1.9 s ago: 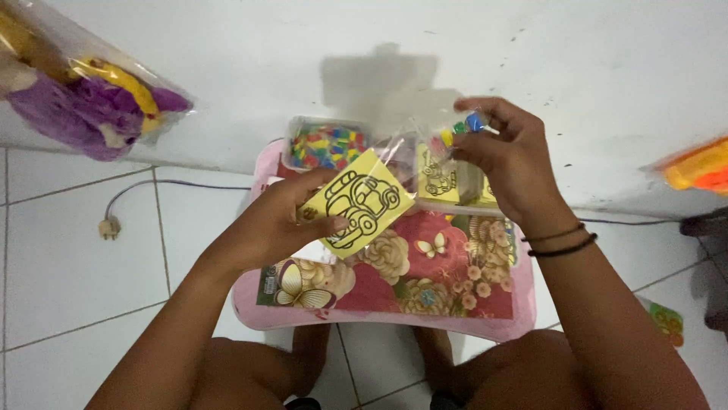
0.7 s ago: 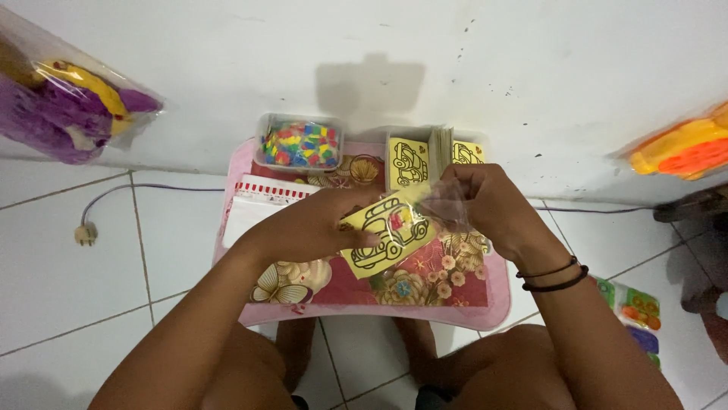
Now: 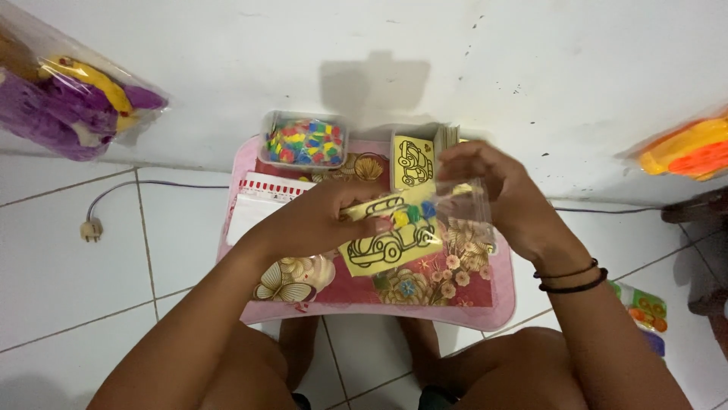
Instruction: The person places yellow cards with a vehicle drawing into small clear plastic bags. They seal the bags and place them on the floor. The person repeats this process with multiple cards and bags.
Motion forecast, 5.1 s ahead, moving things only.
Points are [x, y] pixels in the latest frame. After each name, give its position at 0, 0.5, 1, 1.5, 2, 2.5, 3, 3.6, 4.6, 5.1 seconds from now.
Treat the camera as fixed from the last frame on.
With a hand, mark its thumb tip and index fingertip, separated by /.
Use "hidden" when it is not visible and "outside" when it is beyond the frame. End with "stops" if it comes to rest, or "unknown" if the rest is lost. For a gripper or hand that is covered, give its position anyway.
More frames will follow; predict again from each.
clear plastic bag with yellow vehicle card: [390, 230] [391, 240] [387, 245] [384, 243] [379, 240] [332, 170] [290, 178] [290, 184] [319, 185] [308, 190]
strip of small multicolored packets: [407, 214] [386, 222] [380, 228] [374, 225] [366, 221] [296, 163] [258, 173] [258, 178] [288, 178] [278, 182]
left hand: [397, 222]/[406, 210] [392, 231]/[403, 224] [380, 238]/[397, 212] [382, 241]/[399, 200] [380, 238]/[395, 193] [316, 171]/[329, 158] [280, 173]/[295, 160] [275, 183]/[290, 167] [303, 183]/[316, 169] [288, 185]/[304, 172]
right hand: [443, 204]/[436, 160] [405, 221]/[400, 205] [392, 227]/[390, 214] [391, 225]/[387, 210] [384, 227]/[383, 212] [407, 164]/[404, 156] [380, 188]/[381, 178] [379, 171]/[384, 174] [400, 156]/[401, 153] [389, 158]/[391, 159]

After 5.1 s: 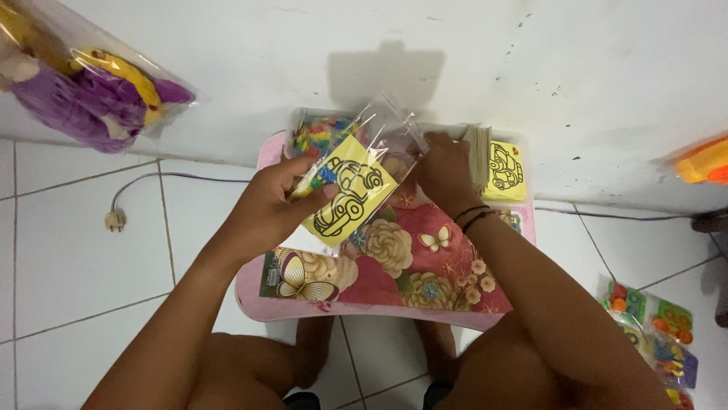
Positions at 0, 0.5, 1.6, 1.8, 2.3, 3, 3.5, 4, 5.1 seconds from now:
clear plastic bag with yellow vehicle card: [345, 190] [338, 193] [354, 198] [352, 199] [338, 202] [353, 209] [369, 219] [379, 224] [378, 224]
strip of small multicolored packets: [315, 182] [309, 186] [328, 189] [327, 190] [313, 191] [325, 195] [343, 205] [357, 207] [354, 208]
thin wooden stick: hidden hidden [459, 135] [456, 133] [440, 131] [456, 130] [442, 172] [447, 192] [440, 201]
left hand: [327, 185]/[341, 172] [323, 192]/[337, 175] [340, 195]/[355, 178] [337, 198]/[351, 181] [325, 199]/[347, 176] [340, 206]/[361, 179] [358, 223]/[378, 199] [367, 220]/[388, 192] [367, 220]/[388, 200]
right hand: [416, 157]/[419, 159] [430, 148]/[424, 137] [481, 126]/[473, 127] [475, 126]/[468, 124] [457, 118]/[449, 125] [478, 118]/[473, 122] [472, 170]/[458, 163] [487, 189]/[474, 173] [478, 189]/[469, 180]

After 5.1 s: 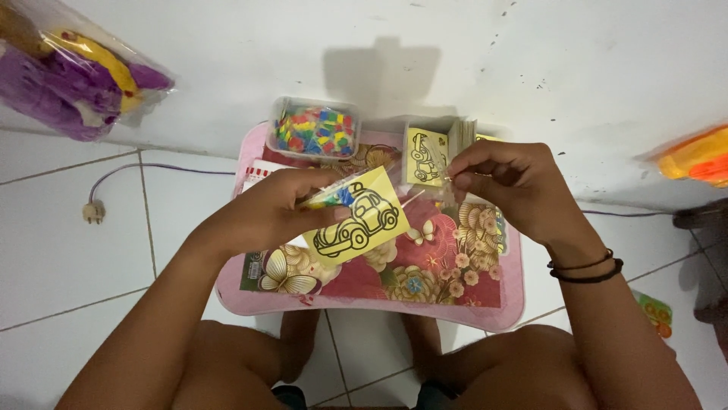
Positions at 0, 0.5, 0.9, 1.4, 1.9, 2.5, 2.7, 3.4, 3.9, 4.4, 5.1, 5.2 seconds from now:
clear plastic bag with yellow vehicle card: [354, 216] [352, 219] [355, 216] [367, 219] [379, 223] [376, 215] [377, 215] [375, 215] [386, 217] [391, 221] [393, 225] [390, 229]
strip of small multicolored packets: [330, 199] [330, 203] [332, 199] [342, 202] [354, 205] [355, 200] [356, 199] [353, 198] [373, 209] [389, 234] [382, 236] [378, 241]
left hand: [342, 212]/[366, 192] [340, 211]/[364, 194] [339, 208]/[363, 185] [350, 216]/[371, 191] [361, 215]/[382, 190] [370, 211]/[385, 183] [368, 212]/[383, 182] [363, 212]/[377, 176] [381, 217]/[390, 185] [391, 232]/[401, 183] [385, 246]/[404, 207] [381, 249]/[398, 203]
right hand: [457, 181]/[447, 172] [457, 182]/[458, 172] [461, 185]/[449, 178] [461, 193]/[450, 176] [443, 207]/[441, 186] [430, 199]/[433, 187] [425, 197]/[428, 186] [436, 203]/[430, 191] [431, 201]/[429, 186] [435, 202]/[423, 191] [454, 197]/[450, 192] [449, 205]/[445, 201]

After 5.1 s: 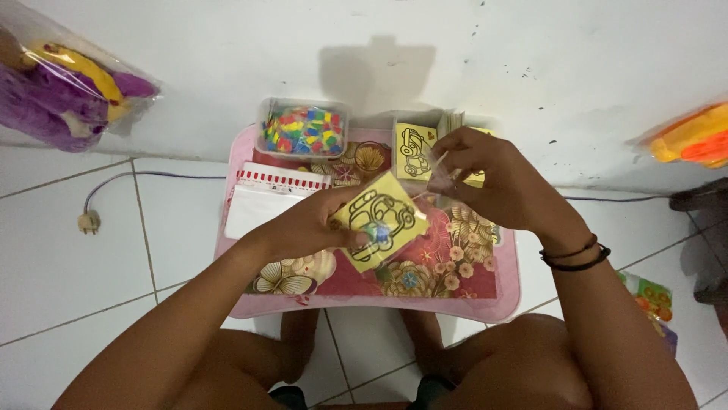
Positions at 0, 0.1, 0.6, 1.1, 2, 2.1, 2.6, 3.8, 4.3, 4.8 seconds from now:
clear plastic bag with yellow vehicle card: [380, 221] [378, 225] [374, 236] [373, 231] [378, 232] [380, 232] [382, 228] [391, 194] [400, 197] [392, 189]
strip of small multicolored packets: [370, 232] [366, 237] [360, 246] [356, 236] [357, 223] [359, 223] [360, 219] [373, 203] [379, 211] [371, 197]
left hand: [371, 243]/[391, 202] [368, 245]/[385, 199] [357, 272]/[383, 210] [362, 261]/[384, 209] [364, 238]/[385, 202] [369, 241]/[387, 200] [377, 234]/[396, 184] [358, 168]/[369, 157] [367, 163]/[387, 159] [358, 155]/[382, 147]
right hand: [439, 190]/[436, 185] [435, 198]/[431, 194] [425, 217]/[417, 206] [420, 216]/[402, 194] [427, 212]/[419, 202] [423, 215]/[421, 206] [410, 230]/[414, 209] [426, 186]/[416, 180] [445, 160]/[428, 175] [427, 184]/[421, 132]

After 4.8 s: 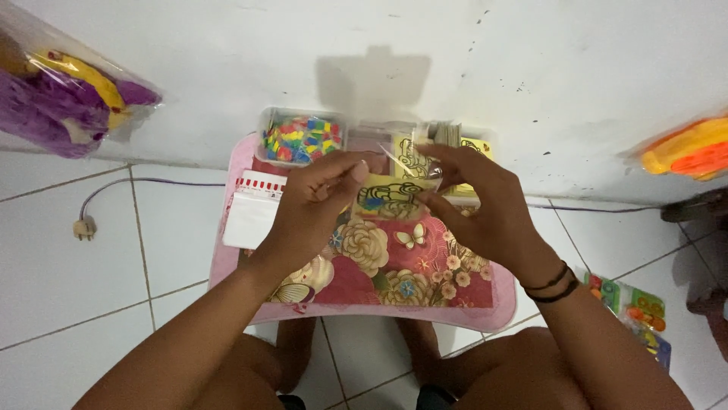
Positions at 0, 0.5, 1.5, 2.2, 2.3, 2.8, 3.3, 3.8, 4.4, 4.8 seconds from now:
clear plastic bag with yellow vehicle card: [391, 198] [400, 203] [399, 189] [402, 213] [402, 212] [389, 199] [393, 199] [401, 194] [405, 188] [411, 187]
strip of small multicolored packets: [371, 206] [383, 220] hidden [384, 230] [386, 228] [371, 218] [377, 217] [387, 214] [385, 206] [396, 206]
left hand: [359, 166]/[382, 157] [357, 180]/[376, 160] [367, 180]/[379, 161] [371, 179]/[378, 165] [362, 178]/[372, 155] [353, 168]/[345, 138] [354, 174]/[347, 134] [363, 188]/[364, 149] [361, 193]/[358, 137] [367, 195]/[361, 138]
right hand: [425, 194]/[420, 144] [427, 186]/[430, 147] [431, 183]/[428, 173] [433, 176]/[426, 181] [431, 175]/[425, 180] [414, 202]/[415, 140] [426, 184]/[425, 194] [430, 176]/[430, 187] [439, 178]/[449, 132] [449, 171]/[465, 144]

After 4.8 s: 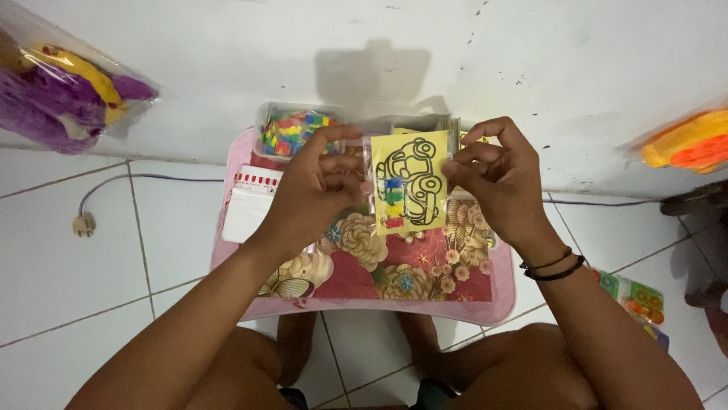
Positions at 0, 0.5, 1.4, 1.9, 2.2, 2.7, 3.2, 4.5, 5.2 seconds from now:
clear plastic bag with yellow vehicle card: [409, 182] [406, 178] [457, 172] [531, 198] [544, 201] [510, 247] [489, 255] [516, 247] hidden
strip of small multicolored packets: [395, 202] [388, 195] [444, 194] [518, 212] [528, 212] [507, 250] [481, 256] hidden hidden
left hand: [366, 190]/[359, 133] [363, 184]/[373, 173] [384, 204]/[396, 190] [432, 241]/[457, 217] [467, 251]/[489, 226] [491, 270]/[515, 254] [495, 248]/[513, 240] [423, 258]/[430, 243] [322, 219]/[339, 212]
right hand: [447, 166]/[463, 139] [443, 165]/[434, 158] [490, 172]/[478, 152] [556, 190]/[540, 174] [571, 204]/[568, 186] [534, 250]/[533, 241] [506, 251]/[501, 247] [498, 222]/[495, 210] [334, 259]/[341, 240]

